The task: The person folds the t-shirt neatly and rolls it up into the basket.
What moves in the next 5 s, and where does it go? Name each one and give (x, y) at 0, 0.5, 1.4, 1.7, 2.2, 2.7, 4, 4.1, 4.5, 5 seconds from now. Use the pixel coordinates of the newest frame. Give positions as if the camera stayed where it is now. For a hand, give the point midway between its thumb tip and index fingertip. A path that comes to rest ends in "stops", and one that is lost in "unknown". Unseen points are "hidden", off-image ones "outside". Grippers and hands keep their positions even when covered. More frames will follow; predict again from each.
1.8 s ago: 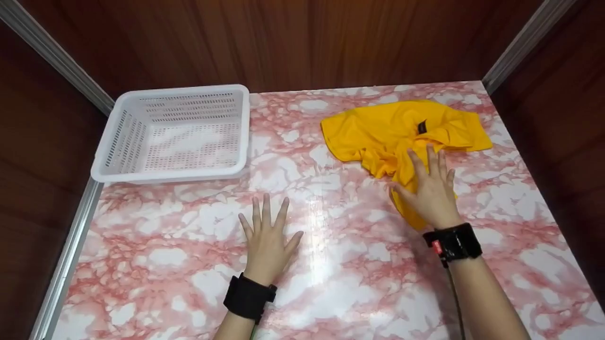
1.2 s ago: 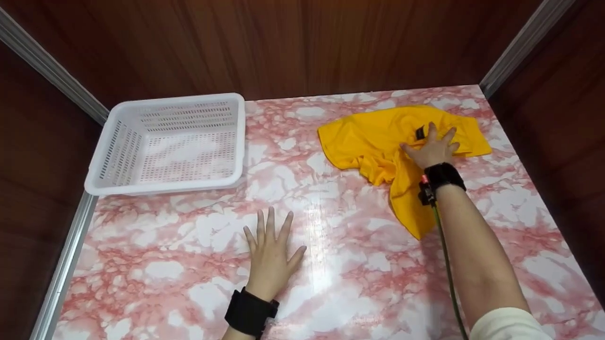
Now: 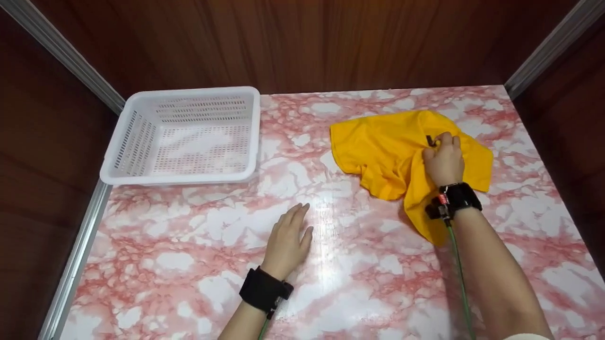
yellow t-shirt: (405, 155) (387, 168) (330, 198) (326, 205) (331, 199) (332, 195) (370, 204) stops
left hand: (314, 212) (316, 203) (268, 218) (254, 223) (253, 213) (268, 195) (272, 164) (273, 164) (282, 167) (307, 150)
right hand: (438, 142) (434, 141) (377, 176) (385, 182) (394, 166) (391, 166) (469, 162) (466, 166) (457, 166) (436, 134)

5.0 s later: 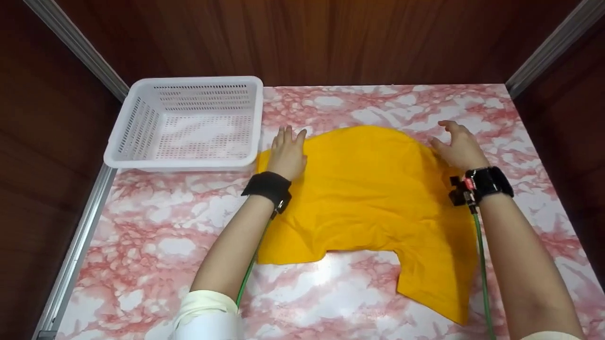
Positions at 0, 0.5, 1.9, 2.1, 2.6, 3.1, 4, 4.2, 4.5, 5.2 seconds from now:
yellow t-shirt: (369, 196) (369, 196) (369, 194) (370, 194) (379, 209) (380, 209) (379, 210) (377, 204) (374, 195) (363, 181)
left hand: (310, 140) (299, 136) (310, 133) (312, 148) (311, 170) (308, 179) (310, 167) (308, 144) (302, 113) (274, 95)
right hand: (438, 127) (413, 136) (431, 116) (446, 112) (462, 137) (470, 143) (472, 144) (468, 131) (462, 107) (445, 74)

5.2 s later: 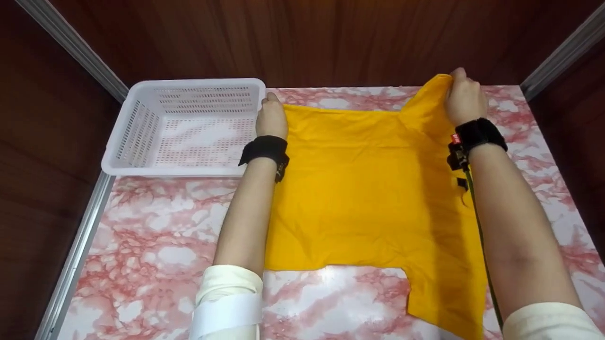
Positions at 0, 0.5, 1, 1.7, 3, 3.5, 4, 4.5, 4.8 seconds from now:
yellow t-shirt: (371, 189) (368, 188) (368, 188) (367, 188) hidden (365, 173) stops
left hand: (277, 99) (305, 102) (332, 154) (312, 206) unknown
right hand: (457, 76) (446, 89) (433, 141) (411, 212) unknown

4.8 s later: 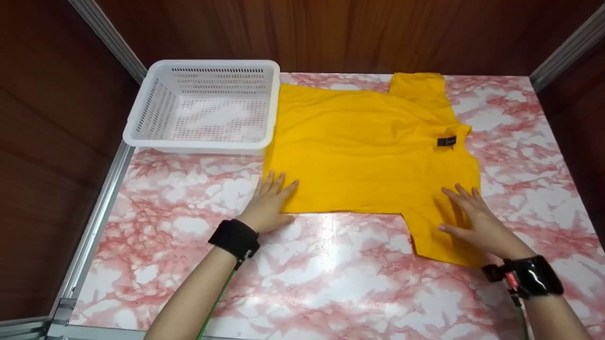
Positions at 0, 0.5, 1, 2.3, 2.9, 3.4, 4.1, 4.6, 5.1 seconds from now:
yellow t-shirt: (372, 153) (372, 153) (372, 153) (372, 153) (372, 153) (372, 154) (372, 164) (372, 165) (371, 156)
left hand: (301, 196) (295, 209) (285, 203) (282, 193) (285, 191) (276, 197) (273, 209) (274, 205) (279, 176)
right hand: (445, 204) (468, 241) (466, 251) (464, 225) (461, 226) (466, 227) (487, 227) (493, 213) (486, 166)

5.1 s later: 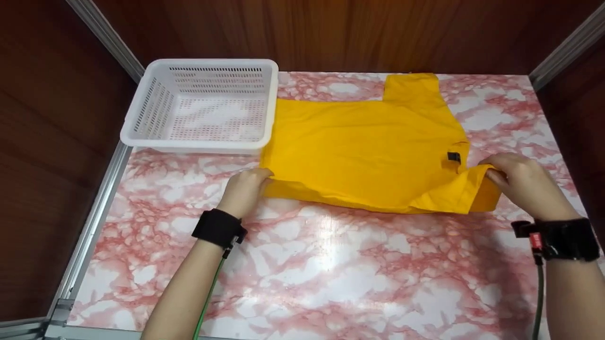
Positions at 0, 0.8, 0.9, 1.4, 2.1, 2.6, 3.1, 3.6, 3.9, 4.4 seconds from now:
yellow t-shirt: (371, 156) (371, 151) (372, 151) (370, 151) (370, 151) (371, 153) (372, 158) (373, 170) (373, 174) (374, 181)
left hand: (278, 176) (275, 163) (275, 161) (312, 169) (322, 165) (322, 167) (323, 173) unknown
right hand: (485, 166) (470, 128) (470, 122) (440, 152) (410, 159) (410, 162) (413, 168) (416, 179) (416, 184) (417, 191)

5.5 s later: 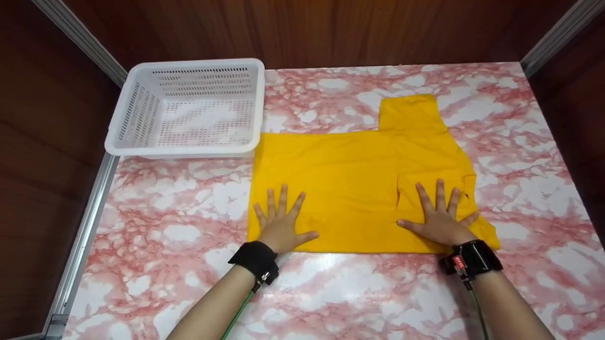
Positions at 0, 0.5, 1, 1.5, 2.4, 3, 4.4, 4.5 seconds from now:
left hand: (317, 211) (302, 196) (309, 145) (292, 132) (286, 130) stops
right hand: (413, 199) (420, 189) (434, 132) (439, 106) (425, 97) (416, 100) (422, 108) (424, 105)

